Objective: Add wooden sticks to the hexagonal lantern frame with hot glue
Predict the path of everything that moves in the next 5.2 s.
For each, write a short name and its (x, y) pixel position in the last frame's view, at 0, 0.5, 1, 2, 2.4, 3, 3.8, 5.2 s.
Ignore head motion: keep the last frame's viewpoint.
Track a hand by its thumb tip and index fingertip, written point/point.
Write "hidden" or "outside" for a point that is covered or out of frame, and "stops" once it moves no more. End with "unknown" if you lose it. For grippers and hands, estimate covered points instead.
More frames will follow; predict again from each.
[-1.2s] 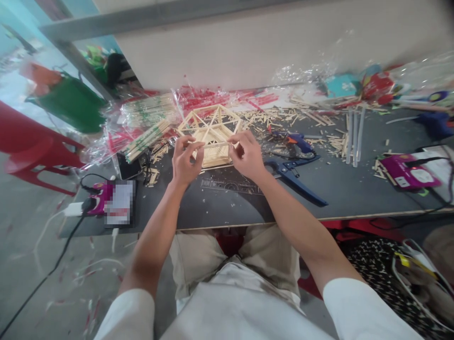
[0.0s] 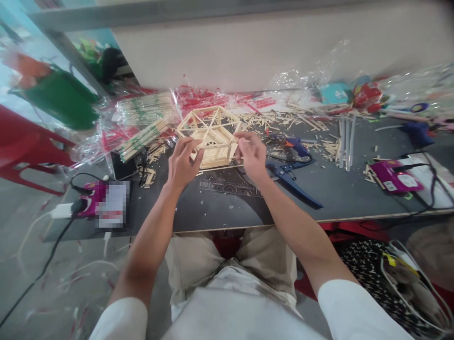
left hand: (202, 151)/(202, 143) (202, 151)/(203, 145) (207, 151)/(207, 147) (204, 146)/(201, 150) (202, 144)/(199, 148) (207, 170)/(203, 176) (229, 145)/(226, 147) (218, 142)/(220, 144)
right hand: (241, 139)/(235, 137) (234, 146)/(234, 137) (229, 148)/(226, 144) stops

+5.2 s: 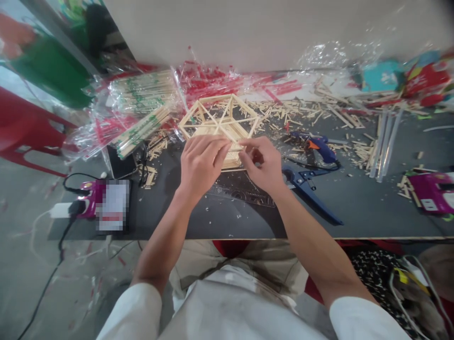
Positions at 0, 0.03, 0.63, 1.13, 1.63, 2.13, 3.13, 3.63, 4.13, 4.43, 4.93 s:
long wooden stick: (228, 170) (228, 170) (228, 170) (228, 170) (228, 170) (228, 170) (228, 170) (222, 175) (226, 175) (212, 155) (206, 135)
left hand: (230, 147)/(231, 147) (232, 149)/(232, 148) (234, 145)/(230, 153) (231, 147)/(227, 152) (205, 94)/(203, 116) (191, 177)/(188, 178) (188, 186)/(191, 186) (200, 174)/(202, 176) (207, 191)/(218, 183) (197, 189)/(204, 180) (196, 164)/(198, 158)
right hand: (241, 153)/(239, 147) (241, 153)/(239, 147) (241, 155)/(239, 148) (242, 154)/(240, 147) (241, 154)/(239, 147) (242, 152)/(246, 139) (249, 173)/(249, 174) (247, 174)/(246, 175) (242, 166)/(240, 172) (232, 138)/(228, 140) (220, 116)/(220, 117)

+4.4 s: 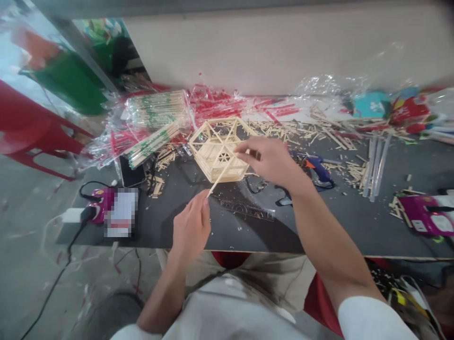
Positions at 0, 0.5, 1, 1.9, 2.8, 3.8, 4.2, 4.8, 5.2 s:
hexagonal wooden lantern frame: (222, 150) (222, 150) (222, 150) (223, 149) (227, 152) (227, 152) (228, 151) (232, 153) (235, 158)
long wooden stick: (221, 175) (214, 157) (219, 142) (221, 144) (226, 142) (226, 142) (229, 140) (237, 140) (243, 146)
left hand: (204, 202)/(210, 193) (204, 180)/(205, 173) (216, 167)/(216, 161) (212, 175)/(210, 174) (203, 166)/(198, 150) (204, 157)/(196, 150) (204, 154)/(201, 147) (202, 146)/(202, 141) (207, 151)/(205, 148)
right hand: (237, 158)/(234, 159) (227, 138)/(227, 138) (224, 133)/(227, 125) (242, 115)/(245, 112) (252, 126)/(257, 122) (249, 124)/(251, 127) (250, 121)/(245, 126) (268, 132)/(263, 134) (275, 145)/(277, 148)

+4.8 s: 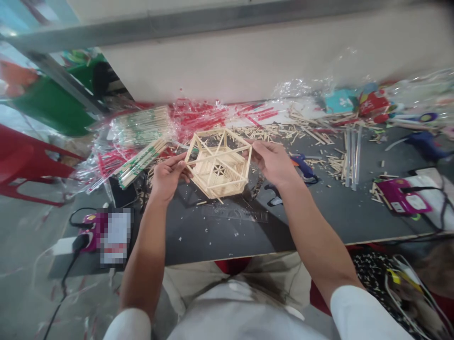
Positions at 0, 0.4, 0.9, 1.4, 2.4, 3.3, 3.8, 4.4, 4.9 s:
long wooden stick: (219, 155) (224, 160) (222, 162) (224, 163) (224, 160) (223, 159) (223, 160) (215, 210) (214, 220)
left hand: (190, 161)/(190, 154) (195, 165)/(194, 161) (193, 168)/(194, 163) (190, 169)/(192, 166) (220, 163)/(219, 165) (217, 162)/(218, 165) (215, 162)/(215, 164) (230, 203)/(237, 197) (233, 218)/(238, 214)
right hand: (250, 141)/(246, 142) (258, 152)/(261, 154) (256, 154)/(258, 154) (255, 154)/(260, 155) (258, 151)/(258, 153) (258, 156)/(252, 155) (259, 155)/(253, 156) (261, 198)/(257, 201) (246, 219)/(244, 220)

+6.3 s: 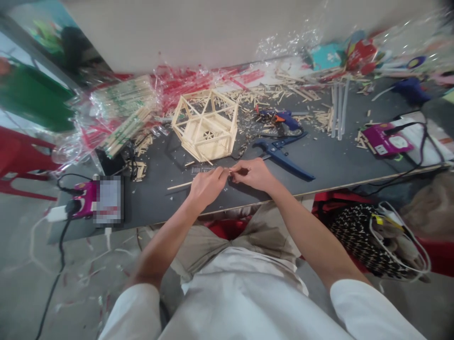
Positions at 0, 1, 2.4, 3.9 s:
long wooden stick: (201, 180) (201, 180) (210, 178) (217, 171)
blue hand cutter: (282, 156) (282, 156) (278, 160) (256, 158)
left hand: (218, 177)/(223, 174) (220, 175)/(224, 173) (227, 164)/(235, 161) (235, 158)/(240, 159)
right hand: (232, 176)/(230, 177) (232, 176)/(233, 176) (276, 164)/(278, 161) (250, 165)/(261, 179)

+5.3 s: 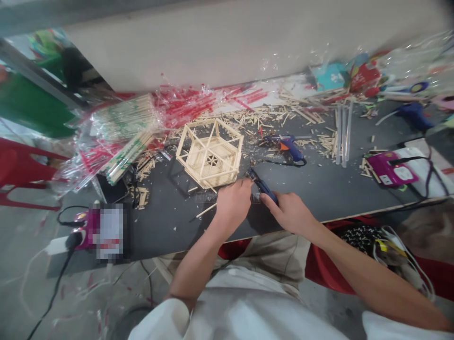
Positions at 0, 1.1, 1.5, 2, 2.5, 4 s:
long wooden stick: (224, 198) (174, 161) (200, 149) (212, 146) stops
blue hand cutter: (264, 187) (278, 178) (265, 175) stops
left hand: (246, 186)/(247, 187) (209, 152)/(211, 154) (227, 140)/(230, 142) (175, 147)/(177, 147) (174, 159)/(176, 161) (178, 155)/(174, 161)
right hand: (261, 195)/(269, 208) (273, 183)/(280, 169) (225, 137)/(230, 136) (238, 129)/(245, 132) (236, 135)/(241, 137) (239, 134)/(245, 135)

